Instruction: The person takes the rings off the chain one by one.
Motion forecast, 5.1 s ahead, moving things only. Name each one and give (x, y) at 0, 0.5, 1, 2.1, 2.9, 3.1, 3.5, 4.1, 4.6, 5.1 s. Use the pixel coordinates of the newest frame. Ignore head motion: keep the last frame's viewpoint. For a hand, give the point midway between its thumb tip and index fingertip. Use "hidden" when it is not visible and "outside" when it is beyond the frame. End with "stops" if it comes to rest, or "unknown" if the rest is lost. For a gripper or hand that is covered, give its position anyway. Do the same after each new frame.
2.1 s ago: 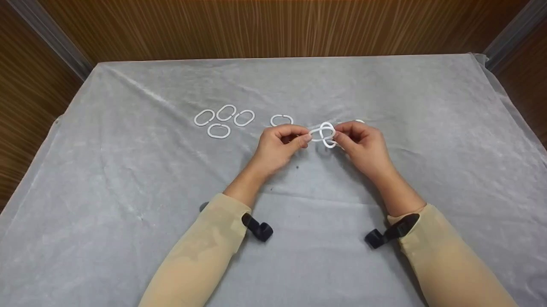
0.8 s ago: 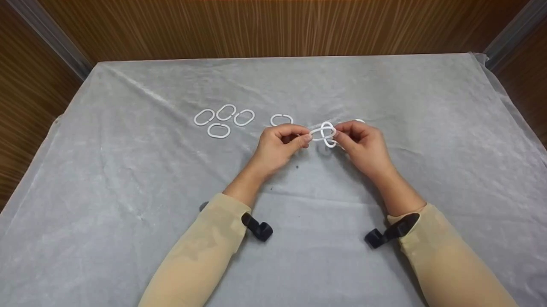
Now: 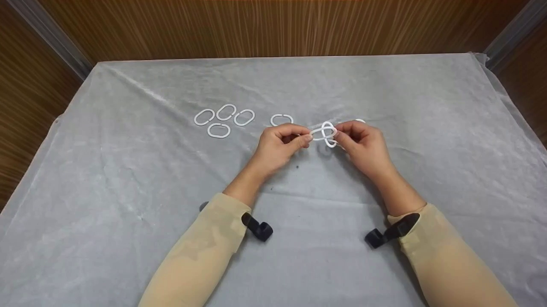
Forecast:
white plastic ring: (321, 133) (321, 133) (322, 133) (289, 108) (268, 124) (268, 126) (268, 129) (268, 133) stops
left hand: (315, 135) (315, 134) (315, 134) (284, 111) (264, 122) (264, 123) stops

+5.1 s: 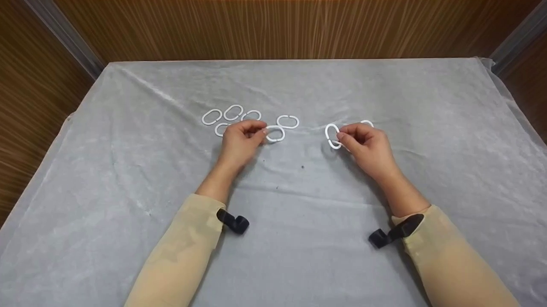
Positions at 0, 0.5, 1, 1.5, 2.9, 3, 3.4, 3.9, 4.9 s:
white plastic ring: (332, 136) (333, 136) (331, 137) (324, 144) (314, 157) (314, 157) (313, 158) (305, 149) (301, 145)
white plastic ring: hidden hidden (338, 149) (332, 152) hidden hidden hidden (323, 155) (319, 150)
chain of white plastic rings: (347, 143) (347, 143) (344, 150) (337, 152) (334, 153) (334, 153) (334, 153) (335, 155) (329, 151)
left hand: (272, 127) (271, 125) (278, 121) (298, 133) (312, 149) (312, 149) (311, 150) (302, 144) (298, 139)
right hand: (342, 133) (342, 133) (340, 134) (335, 140) (324, 150) (324, 150) (323, 150) (329, 138) (330, 144)

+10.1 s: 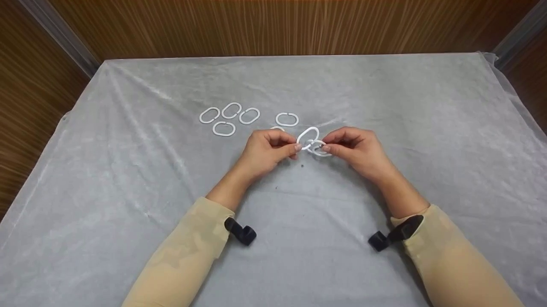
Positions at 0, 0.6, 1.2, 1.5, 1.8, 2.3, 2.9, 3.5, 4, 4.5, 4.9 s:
white plastic ring: (308, 138) (309, 138) (308, 137) (308, 137) (308, 136) (303, 129) (290, 116) (232, 117) (205, 126) (196, 131) (195, 133)
left hand: (304, 146) (305, 146) (306, 146) (306, 146) (305, 145) (299, 138) (283, 122) (228, 116) (203, 122) (195, 125) (193, 126)

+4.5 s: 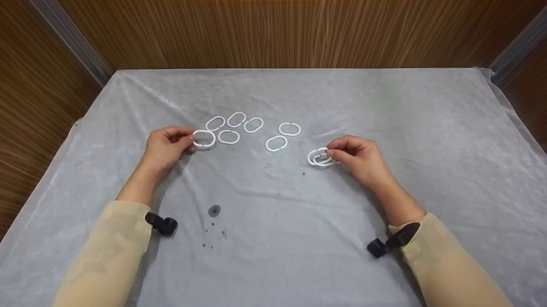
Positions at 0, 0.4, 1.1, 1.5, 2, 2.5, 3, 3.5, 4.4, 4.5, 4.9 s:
white plastic ring: (320, 156) (319, 156) (320, 156) (319, 155) (321, 153) (321, 152) (322, 150) (321, 150) (319, 149) (318, 148) (316, 144)
left hand: (201, 133) (200, 134) (199, 133) (198, 130) (230, 120) (296, 131) (313, 138) (314, 145) (314, 149) (313, 148) (312, 146)

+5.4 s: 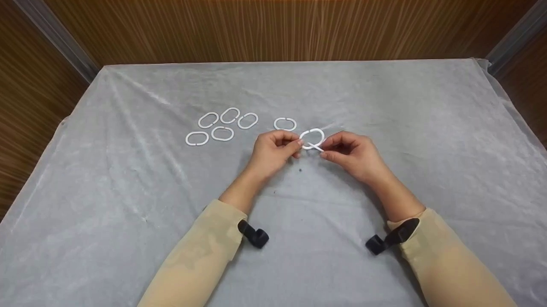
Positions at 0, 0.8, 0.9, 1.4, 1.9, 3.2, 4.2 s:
white plastic ring: (312, 139) (311, 138) (311, 138) (310, 137) (311, 139) (313, 154) (312, 156)

